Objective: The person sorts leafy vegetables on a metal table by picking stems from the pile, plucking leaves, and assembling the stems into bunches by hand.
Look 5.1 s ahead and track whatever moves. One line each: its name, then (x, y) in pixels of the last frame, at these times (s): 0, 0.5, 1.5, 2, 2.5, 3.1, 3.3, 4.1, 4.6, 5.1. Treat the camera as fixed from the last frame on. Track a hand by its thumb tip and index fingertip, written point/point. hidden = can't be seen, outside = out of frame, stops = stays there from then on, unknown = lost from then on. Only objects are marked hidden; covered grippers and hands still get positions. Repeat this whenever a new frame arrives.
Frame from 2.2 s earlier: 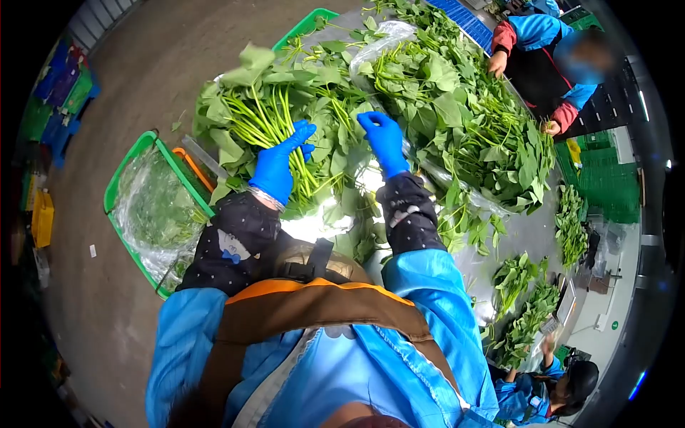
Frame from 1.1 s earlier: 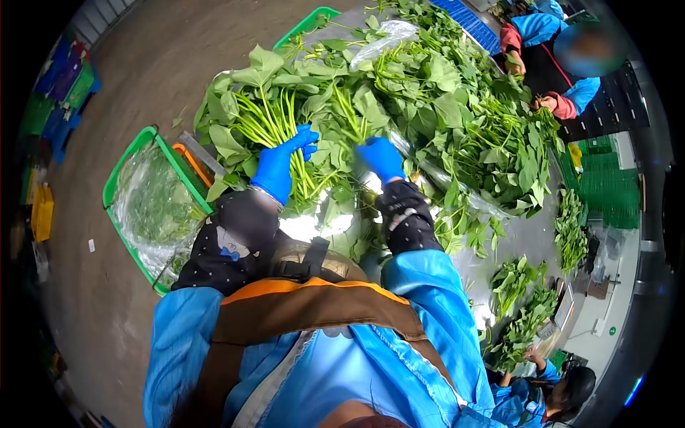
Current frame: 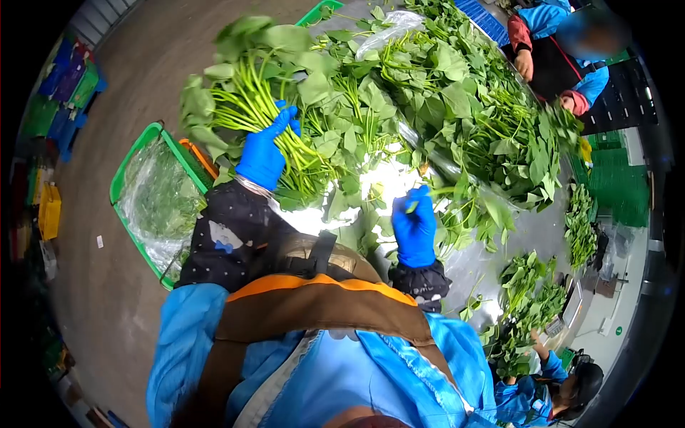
large bunch of leafy green stems: (255, 101) (297, 112) (323, 99) (342, 115) (338, 119) (305, 99) (313, 108) (325, 121) (301, 96) (327, 106)
left hand: (291, 118)/(291, 106) (313, 127)/(311, 114) (354, 135)/(353, 129) (361, 164)/(358, 154) (355, 161)/(361, 149) (328, 128)/(332, 120) (335, 138)/(337, 126) (348, 159)/(352, 146) (327, 118)/(333, 113) (355, 152)/(351, 135)
right hand: (410, 200)/(406, 186) (336, 211)/(331, 210) (374, 179)/(376, 169) (408, 194)/(403, 186) (358, 187)/(354, 183) (436, 183)/(428, 172) (360, 171)/(361, 174) (354, 190)/(352, 172) (359, 201)/(362, 176) (384, 195)/(411, 164)

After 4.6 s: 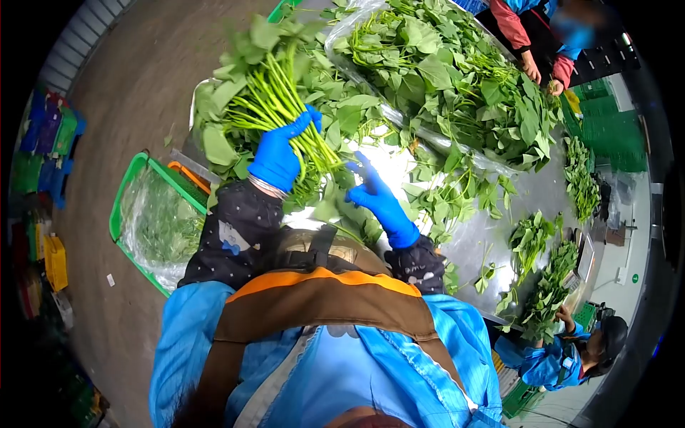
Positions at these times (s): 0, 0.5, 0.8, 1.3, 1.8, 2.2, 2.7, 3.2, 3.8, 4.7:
large bunch of leafy green stems: (270, 98) (298, 104) (348, 123) (510, 225) (527, 232) (528, 231) (527, 237) stops
left hand: (302, 114)/(308, 108) (337, 143)/(330, 127) (371, 186)/(383, 182) (415, 247)/(419, 241) (442, 250)/(443, 246) (389, 236)/(389, 229) (274, 161)/(274, 160) (273, 133)/(276, 134) (303, 177)/(283, 193) (344, 174)/(349, 165)
right hand: (350, 192)/(349, 166) (374, 181)/(397, 144) (349, 177)/(382, 150) (506, 256)/(521, 245) (519, 248)/(532, 244) (521, 244)/(537, 238) (331, 196)/(332, 175) (336, 148)/(335, 149) (331, 146)/(339, 155) (363, 214)/(363, 214)

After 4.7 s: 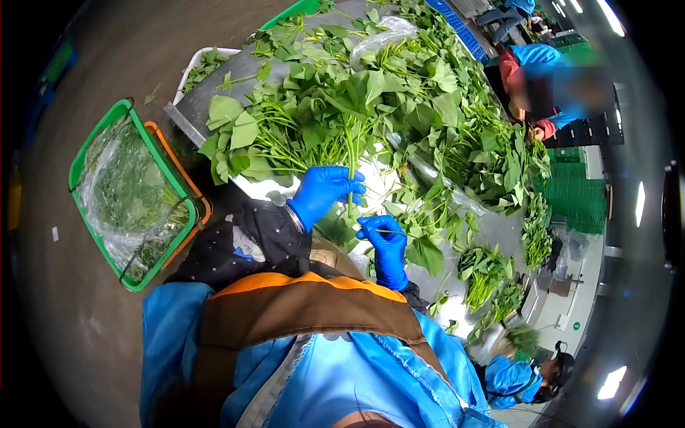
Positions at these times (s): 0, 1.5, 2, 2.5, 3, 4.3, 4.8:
smaller bunch of leafy green stems: (354, 120) (277, 130) (269, 101) (282, 119) (227, 164) (230, 135) (224, 125)
left hand: (356, 185)/(361, 178) (330, 167)/(332, 161) (306, 135)/(311, 142) (306, 149)/(311, 156) (254, 202)/(270, 217) (281, 153)/(293, 143) (257, 136)/(275, 138)
right hand: (364, 228)/(365, 228) (347, 199)/(338, 194) (368, 190)/(350, 186) (344, 184)/(336, 181) (323, 167)/(328, 162) (334, 159)/(337, 146) (321, 168)/(318, 162)

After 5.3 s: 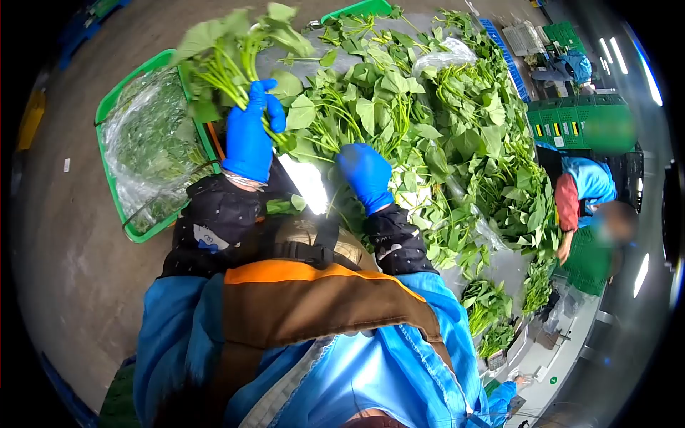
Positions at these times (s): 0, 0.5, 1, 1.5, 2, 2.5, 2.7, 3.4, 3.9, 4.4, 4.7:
smaller bunch of leafy green stems: (233, 75) (223, 79) (277, 95) (268, 93) (323, 105) (273, 98) (264, 86) (321, 103) (302, 96) (311, 72) (185, 19)
left hand: (258, 85)/(277, 85) (256, 92)/(271, 84) (328, 127)/(332, 122) (305, 129)/(303, 121) (360, 146)/(365, 141) (296, 110)/(312, 116) (297, 102)/(311, 103) (352, 142)/(359, 131) (334, 127)/(344, 125) (309, 103)/(332, 97) (214, 30)/(239, 10)
right hand: (345, 154)/(350, 151) (338, 155)/(346, 149) (379, 147)/(368, 142) (391, 147)/(387, 137) (363, 164)/(360, 160) (413, 141)/(401, 136) (338, 141)/(348, 141) (364, 152)/(367, 148) (361, 167)/(367, 160) (302, 143)/(304, 132) (309, 143)/(312, 143)

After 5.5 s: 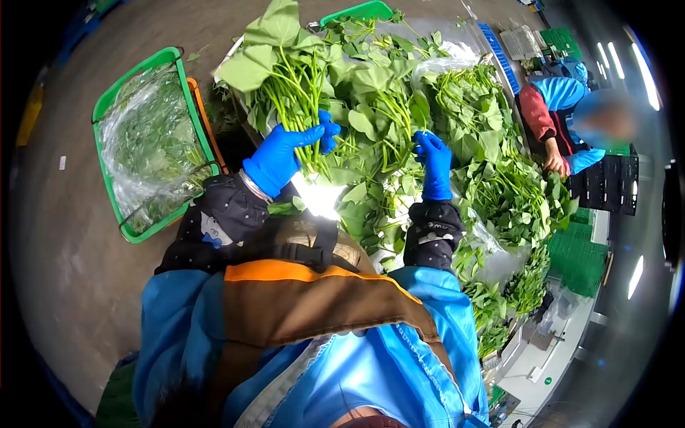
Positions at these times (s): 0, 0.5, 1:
smaller bunch of leafy green stems: (289, 86) (341, 86) (351, 95)
left hand: (320, 129)/(330, 118) (368, 142)/(366, 141) (375, 145)/(376, 145)
right hand: (422, 134)/(418, 132) (398, 145)/(394, 144) (370, 179)/(370, 175)

